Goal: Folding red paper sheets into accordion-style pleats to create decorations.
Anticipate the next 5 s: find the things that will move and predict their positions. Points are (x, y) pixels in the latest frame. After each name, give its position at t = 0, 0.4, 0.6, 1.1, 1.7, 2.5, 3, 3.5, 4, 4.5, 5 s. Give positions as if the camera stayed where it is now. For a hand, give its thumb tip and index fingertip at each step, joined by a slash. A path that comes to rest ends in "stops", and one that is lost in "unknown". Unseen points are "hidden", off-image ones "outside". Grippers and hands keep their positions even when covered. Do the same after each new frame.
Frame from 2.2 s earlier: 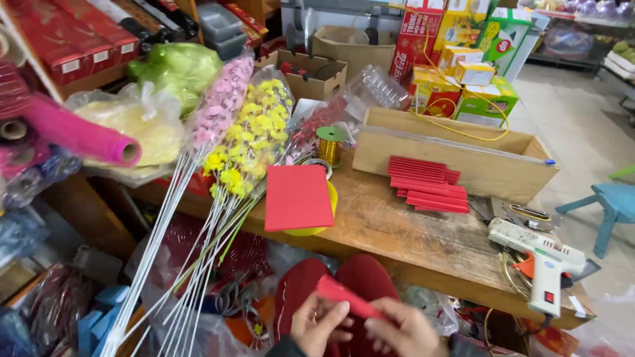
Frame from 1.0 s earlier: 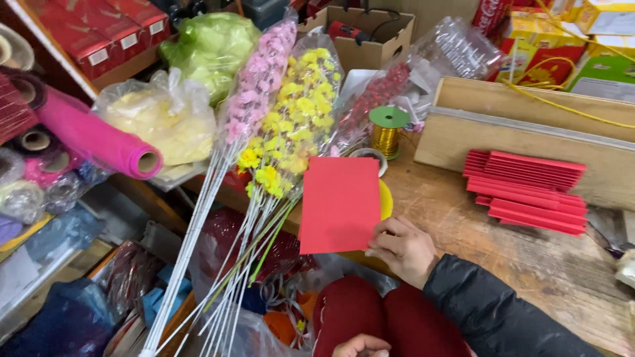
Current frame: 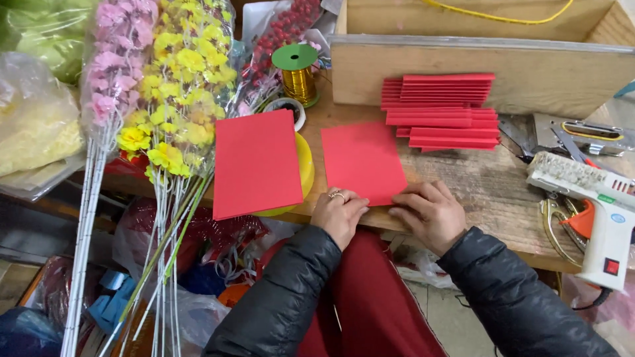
red paper sheet: (363, 164) (363, 161) (365, 161) (366, 161) (363, 161) (367, 163) (368, 163) (365, 164) (366, 162) (370, 173) (373, 206)
left hand: (367, 208)/(368, 204) (375, 216)/(373, 196) (398, 238)/(378, 202) (400, 244)/(377, 201) (398, 245)/(376, 201) (398, 244)/(378, 204) (395, 241)/(378, 205) (416, 244)/(389, 201) (357, 234)/(329, 198) (360, 232)/(348, 207) (387, 258)/(387, 238)
right hand: (392, 208)/(394, 199) (389, 199)/(390, 195) (388, 197)/(388, 194) (384, 229)/(381, 200) (381, 235)/(380, 201) (388, 239)/(386, 200) (395, 239)/(391, 200) (410, 248)/(411, 203) (400, 243)/(410, 200) (410, 247)/(422, 213) (405, 250)/(397, 248)

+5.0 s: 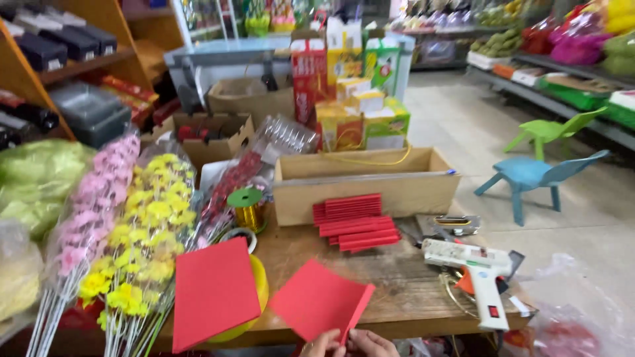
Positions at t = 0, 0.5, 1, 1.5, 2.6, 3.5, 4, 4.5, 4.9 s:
red paper sheet: (320, 301) (321, 322) outside outside outside outside outside outside outside
left hand: (341, 348)/(337, 329) outside/(345, 340) outside outside outside outside outside outside outside
right hand: (351, 332)/(345, 333) (359, 343)/(360, 339) outside outside outside outside outside outside outside

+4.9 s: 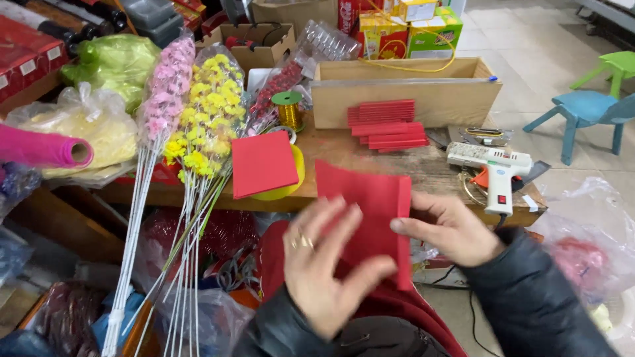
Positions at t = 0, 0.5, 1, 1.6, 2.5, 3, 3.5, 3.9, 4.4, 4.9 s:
red paper sheet: (365, 220) (375, 241) (379, 262) (379, 271) (388, 267) (382, 265) (380, 277) (380, 275) (379, 275) (380, 281)
left hand: (394, 267)/(360, 215) (348, 213)/(342, 205) (354, 226)/(344, 212) (355, 236)/(347, 223) (362, 250)/(358, 233) (379, 240)/(383, 235) (376, 241)/(379, 232) (377, 243)/(376, 237) (377, 241)/(379, 239) (379, 251)/(379, 245)
right hand: (393, 227)/(375, 207) (420, 214)/(419, 189) (409, 226)/(408, 209) (414, 223)/(415, 197) (408, 226)/(416, 207) (399, 229)/(395, 223) (392, 239)/(382, 218) (391, 241)/(384, 224) (385, 236)/(383, 233) (388, 225)/(390, 232)

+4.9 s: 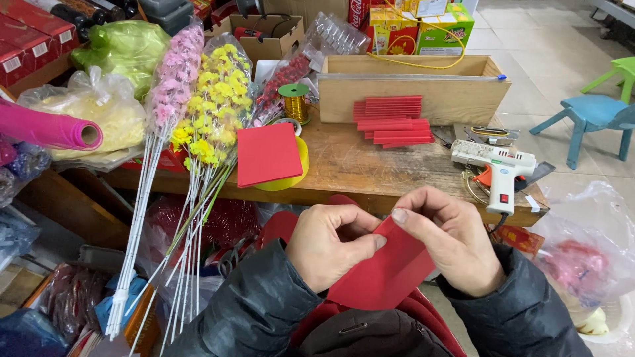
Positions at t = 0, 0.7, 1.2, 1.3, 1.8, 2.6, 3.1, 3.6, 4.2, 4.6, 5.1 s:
red paper sheet: (385, 268) (373, 260) (354, 262) (352, 258) (368, 270) (337, 256) (378, 252) (383, 266) (376, 260) (372, 256) (366, 250)
left hand: (385, 239)/(385, 233) (338, 224)/(335, 219) (335, 216)/(332, 213) (338, 220)/(336, 218) (360, 239)/(359, 237) (308, 208)/(302, 201) (337, 222)/(328, 200) (361, 243)/(350, 245) (327, 223)/(323, 223) (336, 218)/(340, 216) (319, 208)/(330, 209)
right hand: (395, 214)/(396, 221) (432, 196)/(432, 195) (426, 210)/(422, 196) (412, 219)/(409, 201) (372, 244)/(375, 245) (469, 203)/(468, 205) (415, 205)/(414, 205) (398, 230)/(401, 230) (420, 205)/(422, 204) (429, 205)/(422, 197) (416, 202)/(409, 189)

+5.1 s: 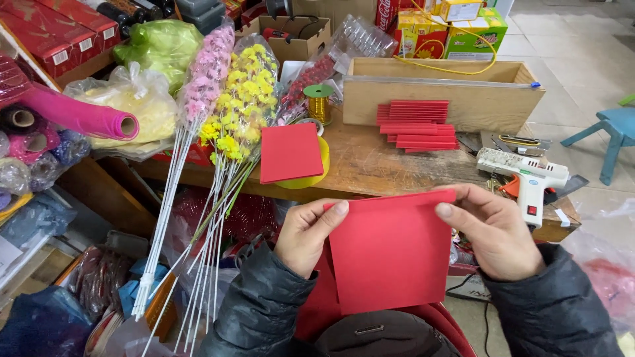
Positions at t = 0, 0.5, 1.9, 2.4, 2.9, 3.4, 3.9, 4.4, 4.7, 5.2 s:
red paper sheet: (390, 252) (380, 174) (388, 253) (391, 285) (391, 260) (387, 266) (386, 253) (383, 252) stops
left hand: (345, 207)/(356, 209) (415, 247)/(404, 210) (370, 220)/(353, 188) (363, 226)/(362, 216) (369, 235)/(374, 225) (364, 231)/(364, 214) (366, 229)/(365, 215) (361, 226)/(358, 214) (361, 227)/(358, 214) (362, 231)/(358, 216)
right hand: (443, 208)/(437, 194) (406, 215)/(399, 192) (434, 218)/(438, 201) (448, 225)/(445, 218) (427, 224)/(423, 209) (427, 231)/(433, 216) (431, 227)/(439, 213) (428, 227)/(430, 214) (429, 227)/(431, 219) (428, 234)/(430, 225)

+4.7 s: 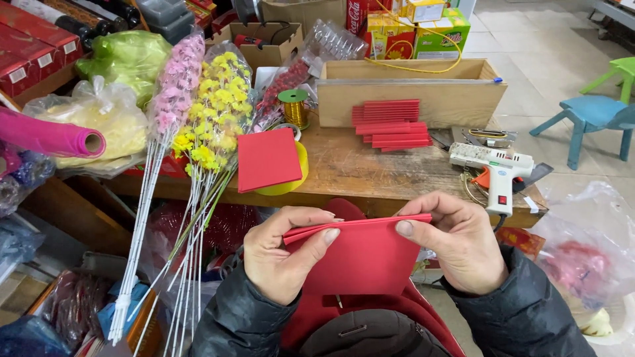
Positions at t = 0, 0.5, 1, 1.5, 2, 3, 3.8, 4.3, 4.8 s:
red paper sheet: (359, 256) (357, 259) (362, 263) (363, 266) (388, 259) (394, 247) (394, 260) (360, 250) (358, 250)
left hand: (333, 231)/(330, 218) (335, 235)/(330, 220) (332, 234)/(327, 219) (346, 241)/(340, 218) (371, 254)/(367, 232) (376, 245)/(370, 249) (338, 246)/(331, 242) (350, 247)/(345, 248) (360, 249)/(355, 253)
right hand: (401, 225)/(403, 217) (401, 232)/(402, 223) (403, 232)/(407, 215) (403, 236)/(406, 226) (404, 245)/(410, 233) (386, 245)/(384, 246) (465, 231)/(461, 225) (368, 253)/(364, 243) (359, 262)/(366, 260)

